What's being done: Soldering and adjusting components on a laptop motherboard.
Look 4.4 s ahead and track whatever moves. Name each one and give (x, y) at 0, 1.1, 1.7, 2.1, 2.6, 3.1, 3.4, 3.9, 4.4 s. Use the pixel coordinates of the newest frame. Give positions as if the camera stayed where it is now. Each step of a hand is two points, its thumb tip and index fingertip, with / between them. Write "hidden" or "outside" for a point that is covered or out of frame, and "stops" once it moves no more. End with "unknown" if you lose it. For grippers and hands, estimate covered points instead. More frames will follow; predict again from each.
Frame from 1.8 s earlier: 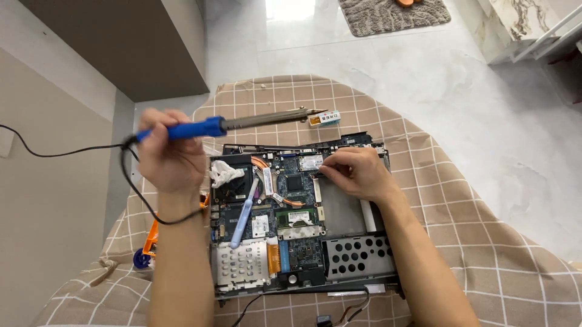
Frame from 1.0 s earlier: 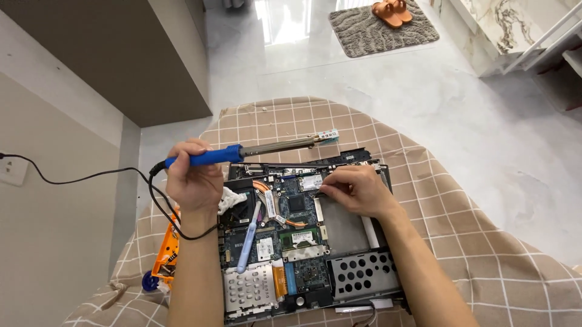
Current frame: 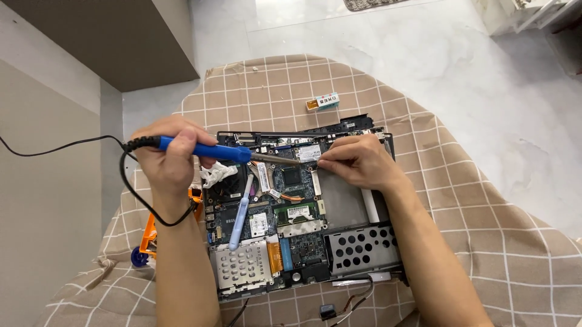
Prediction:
blue-handled soldering iron: (244, 155) (250, 159) (253, 159) (253, 159) (250, 153) (259, 156) (260, 153) (265, 150) (267, 149)
left hand: (191, 130)/(211, 140) (202, 133)/(217, 149) (205, 133)/(221, 149) (210, 130)/(223, 147) (198, 118)/(218, 133) (225, 131)/(226, 142) (232, 132)/(222, 132) (241, 118)/(225, 120) (263, 142)/(221, 118)
right hand: (323, 160)/(321, 164) (320, 158)/(314, 160) stops

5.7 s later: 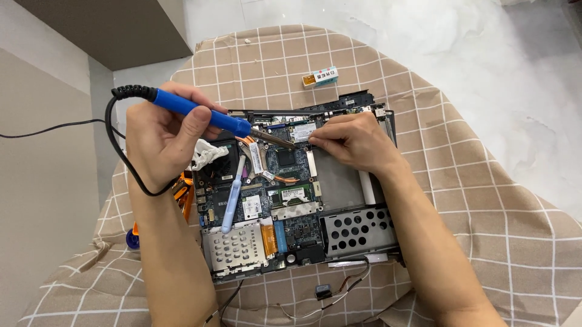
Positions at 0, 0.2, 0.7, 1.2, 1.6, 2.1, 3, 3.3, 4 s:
blue-handled soldering iron: (242, 127) (242, 127) (243, 126) (238, 121) (236, 121) (237, 124) (226, 128) (235, 130) (233, 132)
left hand: (212, 110)/(211, 103) (213, 109)/(211, 103) (213, 105)/(210, 100) (206, 92)/(205, 96) (207, 95)/(205, 97) (210, 98)/(206, 101) (194, 112)/(181, 107) (211, 114)/(196, 107) (201, 127)/(184, 112)

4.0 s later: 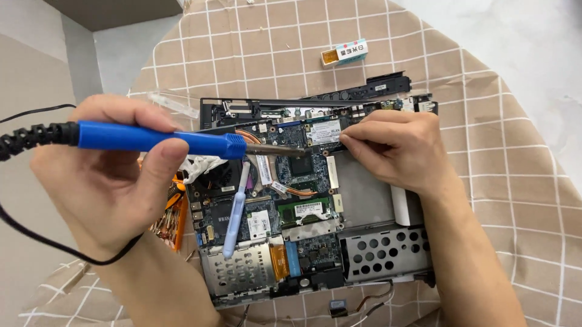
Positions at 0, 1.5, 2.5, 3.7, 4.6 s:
blue-handled soldering iron: (233, 146) (232, 149) (209, 145) (231, 146) (234, 150)
left hand: (187, 142)/(160, 121) (188, 146)/(155, 128) (151, 140)/(122, 124) (183, 144)/(156, 129) (197, 151)/(167, 132)

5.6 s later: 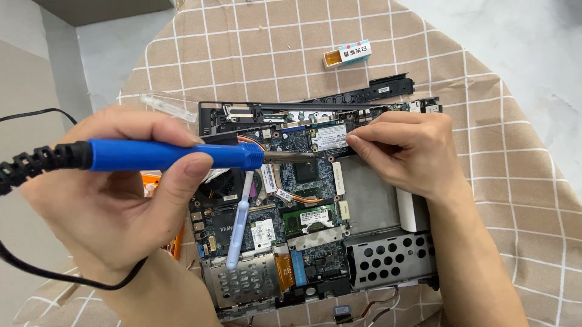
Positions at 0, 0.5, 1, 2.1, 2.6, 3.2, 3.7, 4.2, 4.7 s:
left hand: (208, 156)/(182, 142) (214, 151)/(188, 138) (222, 172)/(195, 148) (202, 164)/(147, 134) (211, 159)/(147, 126) (217, 157)/(167, 124) (216, 170)/(173, 136) (224, 169)/(172, 129) (223, 156)/(171, 123)

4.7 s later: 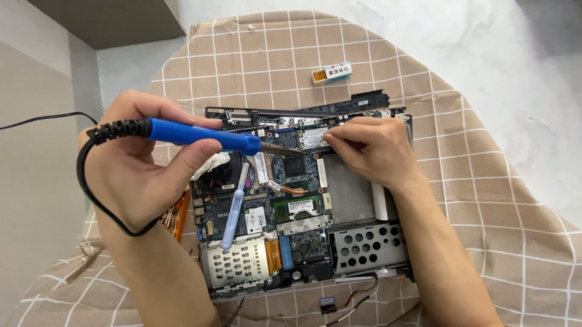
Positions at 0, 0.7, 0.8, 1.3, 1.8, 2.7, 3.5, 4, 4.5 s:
blue-handled soldering iron: (251, 144) (240, 142) (242, 143) (243, 143) (235, 146) (227, 188) (227, 184) (231, 171) (236, 153)
left hand: (223, 147)/(184, 117) (208, 140)/(166, 112) (209, 143)/(167, 113) (217, 144)/(171, 114) (198, 160)/(181, 129) (126, 209)/(149, 184) (148, 233)/(154, 179) unknown

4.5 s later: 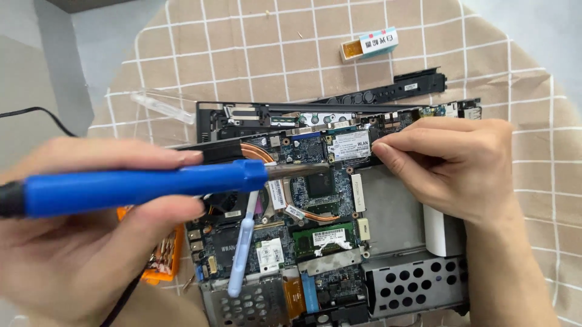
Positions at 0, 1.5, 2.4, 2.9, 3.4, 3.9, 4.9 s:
blue-handled soldering iron: (249, 174) hidden (233, 177) (312, 40) (366, 36) (376, 33) (155, 96)
thin solder wire: (365, 161) (356, 152) (355, 158) (365, 159) (369, 158) (369, 158) (367, 162)
right hand: (381, 147)/(380, 148) (371, 138)/(370, 138) (370, 142)/(368, 143) (377, 147)/(376, 148) stops

